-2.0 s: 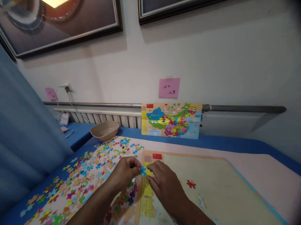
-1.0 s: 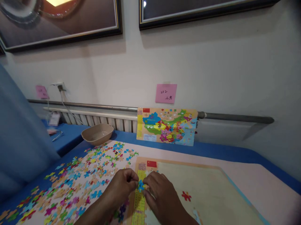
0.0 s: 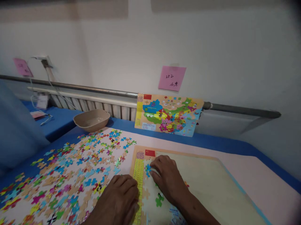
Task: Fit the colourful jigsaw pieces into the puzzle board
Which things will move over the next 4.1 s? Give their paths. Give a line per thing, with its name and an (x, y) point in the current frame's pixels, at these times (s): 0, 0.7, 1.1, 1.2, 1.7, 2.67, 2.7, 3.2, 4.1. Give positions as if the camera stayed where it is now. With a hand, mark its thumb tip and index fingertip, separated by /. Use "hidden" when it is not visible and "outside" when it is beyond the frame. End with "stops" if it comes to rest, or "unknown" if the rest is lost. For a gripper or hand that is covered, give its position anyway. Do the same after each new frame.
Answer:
blue jigsaw piece: (148, 169) (151, 167) (151, 170) (151, 172) (152, 172) (154, 174) stops
right hand: (152, 171)/(150, 169) (156, 171)/(153, 168) (156, 173)/(153, 171) (157, 176)/(153, 173) (158, 177)/(154, 174) (158, 178)/(157, 175) stops

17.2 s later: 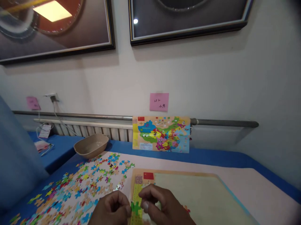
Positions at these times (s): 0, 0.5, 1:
right hand: (145, 204)/(140, 202) (152, 196)/(150, 199) (171, 214)/(165, 207)

